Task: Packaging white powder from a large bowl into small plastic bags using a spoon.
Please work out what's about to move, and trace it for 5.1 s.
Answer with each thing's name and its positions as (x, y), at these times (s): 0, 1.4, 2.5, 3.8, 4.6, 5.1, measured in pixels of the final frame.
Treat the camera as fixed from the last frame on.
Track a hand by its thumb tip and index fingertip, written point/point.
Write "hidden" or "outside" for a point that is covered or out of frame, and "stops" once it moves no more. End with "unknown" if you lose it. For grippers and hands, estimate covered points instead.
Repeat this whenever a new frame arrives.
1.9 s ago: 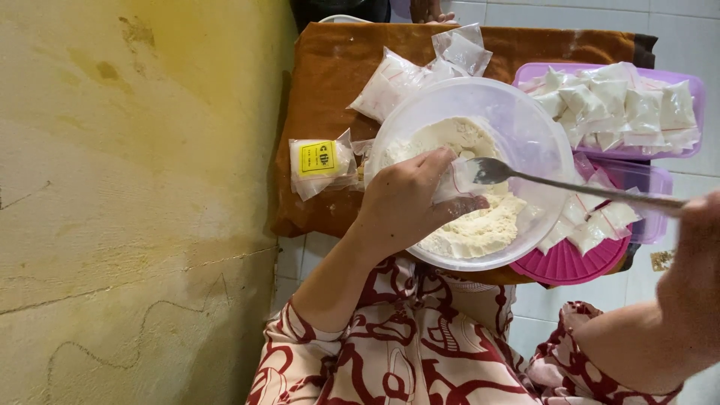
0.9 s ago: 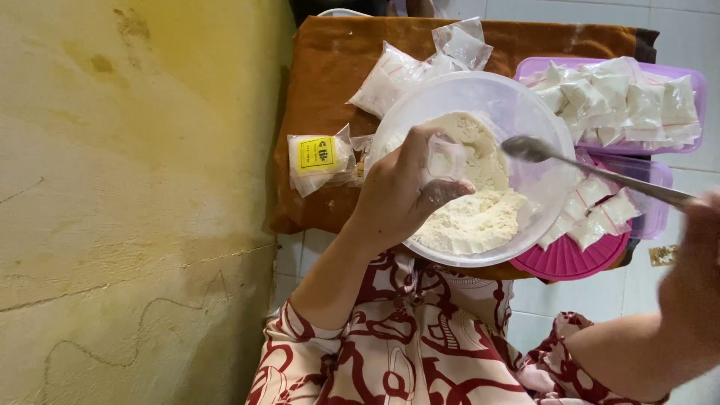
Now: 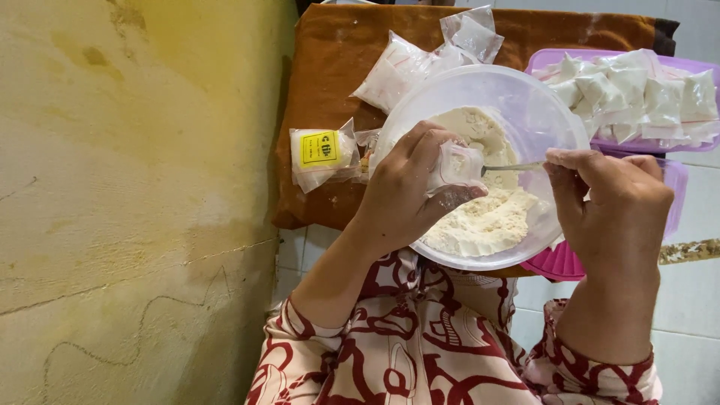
long metal spoon: (529, 166) (613, 171) (621, 167) (526, 148) (549, 163) (540, 174)
small clear zip bag: (457, 169) (468, 174) (460, 167) (448, 168) (442, 185) (448, 186)
left hand: (481, 192)/(456, 144) (484, 195)/(458, 150) (475, 183)/(465, 147) (478, 191)/(452, 147) (467, 211)/(444, 173) (479, 211)/(449, 178)
right hand: (555, 162)/(556, 157) outside/(708, 192) outside/(699, 201) (555, 142)/(561, 141) (580, 164)/(588, 164) (560, 168)/(565, 166)

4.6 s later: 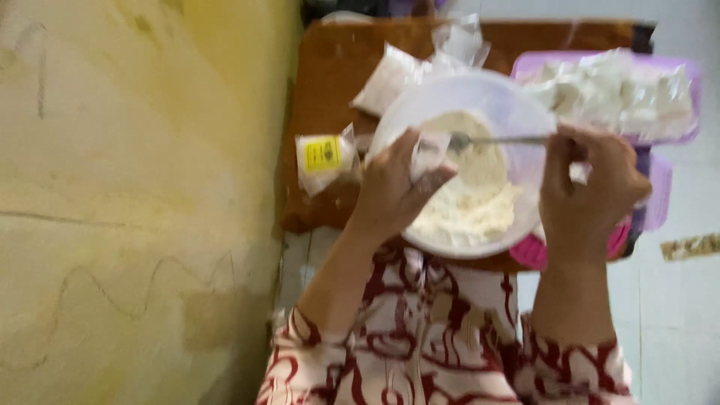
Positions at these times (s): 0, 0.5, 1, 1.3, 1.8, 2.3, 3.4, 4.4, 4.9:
long metal spoon: (529, 139) (523, 153) (518, 156) (517, 155) (570, 146) (593, 156) (562, 144) (510, 141) (511, 143)
small clear zip bag: (429, 155) (433, 154) (432, 154) (433, 156) (447, 160) (453, 166) (441, 156) (433, 157) (432, 157)
left hand: (451, 175)/(431, 147) (461, 173)/(435, 150) (461, 173)/(434, 150) (462, 174)/(432, 152) (471, 182)/(440, 148) (478, 190)/(442, 148) (451, 164)/(445, 144) (459, 174)/(439, 141) (460, 177)/(437, 140)
right hand: (558, 139)/(564, 137) (541, 146)/(544, 143) (529, 151)/(532, 144) (539, 150)/(544, 141) (636, 138)/(642, 137) (710, 154)/(701, 142) (616, 150)/(625, 157) (523, 133)/(522, 134) (524, 140)/(521, 133)

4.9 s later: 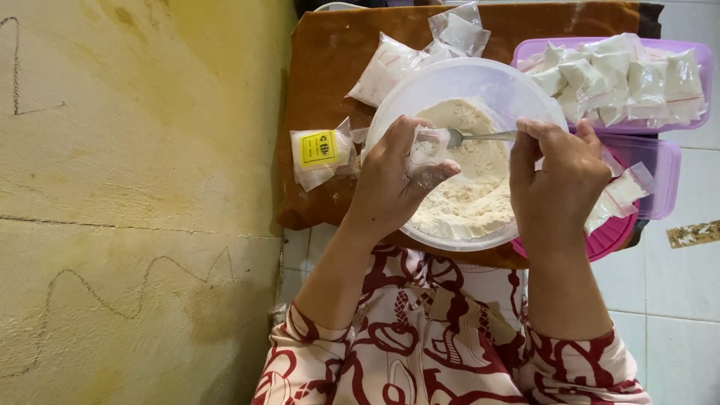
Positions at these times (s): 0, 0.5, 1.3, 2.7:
long metal spoon: (511, 135) (511, 134) (516, 127) (597, 98)
small clear zip bag: (428, 151) (430, 142) (432, 139) (454, 123)
left hand: (456, 170)/(433, 132) (460, 163)/(434, 127) (462, 161)/(434, 121) (486, 152)/(453, 97)
right hand: (525, 132)/(521, 124) (528, 127)/(524, 121) (537, 126)/(541, 109) outside

